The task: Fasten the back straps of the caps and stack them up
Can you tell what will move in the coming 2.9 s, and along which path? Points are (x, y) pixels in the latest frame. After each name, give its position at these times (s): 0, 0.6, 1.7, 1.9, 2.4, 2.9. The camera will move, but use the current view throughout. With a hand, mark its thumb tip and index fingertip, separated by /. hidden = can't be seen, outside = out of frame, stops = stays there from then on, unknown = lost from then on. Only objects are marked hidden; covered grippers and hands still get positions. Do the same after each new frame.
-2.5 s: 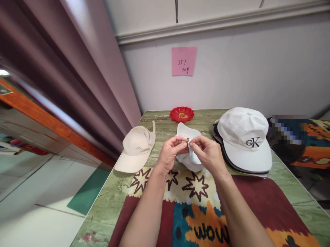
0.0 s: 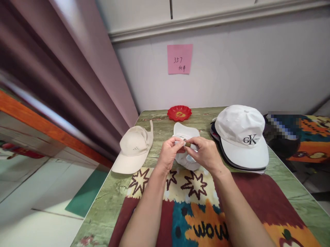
left hand: (187, 141)/(183, 144) (182, 141)/(182, 133) (183, 144)/(182, 146) (183, 144)/(182, 146) (182, 143)/(179, 148) (167, 149)/(176, 139)
right hand: (187, 146)/(185, 144) (195, 154)/(191, 152) (189, 148)/(191, 152) (189, 145)/(189, 148) (190, 144)/(189, 146) (206, 157)/(197, 146)

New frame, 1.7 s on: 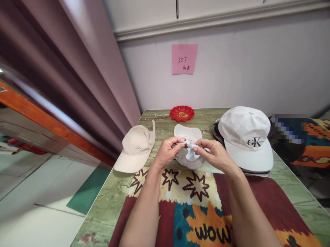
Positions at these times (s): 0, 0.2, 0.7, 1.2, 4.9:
white cap with small navy logo: (189, 148) (189, 147) (189, 148) (189, 149) (197, 168)
left hand: (186, 145)/(185, 147) (187, 145)/(185, 146) (185, 144)/(182, 149) (170, 149)/(178, 140) (155, 139)/(183, 130)
right hand: (193, 148)/(194, 153) (193, 146)/(192, 149) (193, 145)/(192, 147) (209, 159)/(200, 147) (224, 132)/(205, 130)

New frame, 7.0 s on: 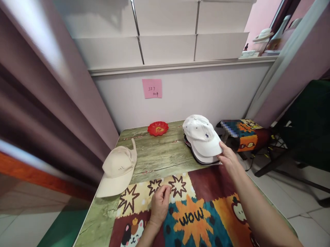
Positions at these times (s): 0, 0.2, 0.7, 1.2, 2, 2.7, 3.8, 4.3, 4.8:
beige cap: (118, 170) (118, 170) (118, 170) (118, 170) (118, 170) (122, 168) (174, 177) (164, 159) (165, 165)
left hand: (170, 187)/(172, 191) (170, 187)/(172, 191) (170, 188)/(172, 191) (170, 188)/(173, 191) (171, 192)/(174, 193) (129, 167)/(112, 157) (145, 159)/(160, 164) (151, 156)/(150, 154) (158, 166)/(158, 164)
right hand: (218, 140)/(217, 138) (218, 141)/(219, 140) (218, 147)/(226, 145) (196, 150)/(216, 138) (173, 156)/(174, 154) (171, 157)/(171, 157) unknown

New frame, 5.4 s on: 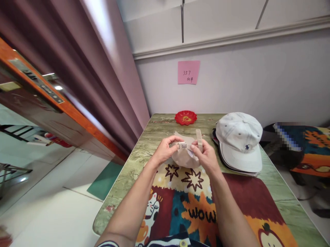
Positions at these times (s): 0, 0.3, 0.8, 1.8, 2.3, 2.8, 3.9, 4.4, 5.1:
left hand: (179, 146)/(183, 142) (184, 147)/(187, 142) (186, 147)/(190, 146) (186, 148)/(182, 143) (186, 149)/(184, 144) (185, 150)/(187, 147) (183, 150)/(185, 147) (186, 151)/(189, 146) (183, 147)/(182, 148)
right hand: (192, 145)/(193, 146) (187, 146)/(187, 148) (187, 146)/(187, 148) (192, 144)/(191, 150) (190, 145)/(189, 152) (189, 147)/(189, 153) unknown

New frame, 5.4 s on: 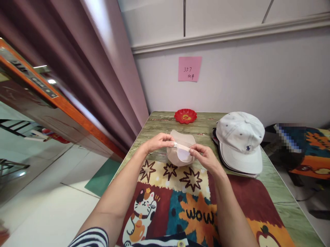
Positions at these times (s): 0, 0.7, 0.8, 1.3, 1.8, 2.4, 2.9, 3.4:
beige cap: (182, 149) (183, 150) (183, 150) (183, 150) (183, 150) (185, 150) (187, 164) (192, 170)
left hand: (176, 145)/(176, 147) (183, 153)/(183, 146) (183, 153)/(184, 147) (183, 151)/(182, 149) (179, 151)/(178, 149) (173, 154)/(181, 148) (169, 129)/(177, 132) (158, 143)/(185, 142)
right hand: (191, 150)/(190, 154) (187, 149)/(188, 153) (187, 149)/(188, 154) (186, 150)/(188, 154) (190, 151)/(189, 149) (200, 162)/(194, 154) (212, 151)/(204, 147) (214, 145)/(207, 149)

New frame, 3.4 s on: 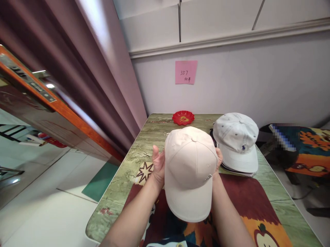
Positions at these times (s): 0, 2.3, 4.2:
beige cap: (190, 170) (187, 168) (170, 133)
left hand: (156, 144)/(183, 144) (160, 150)/(181, 144) (173, 145)/(176, 143)
right hand: (211, 146)/(203, 149) (205, 145)/(197, 142) (202, 139)/(198, 135)

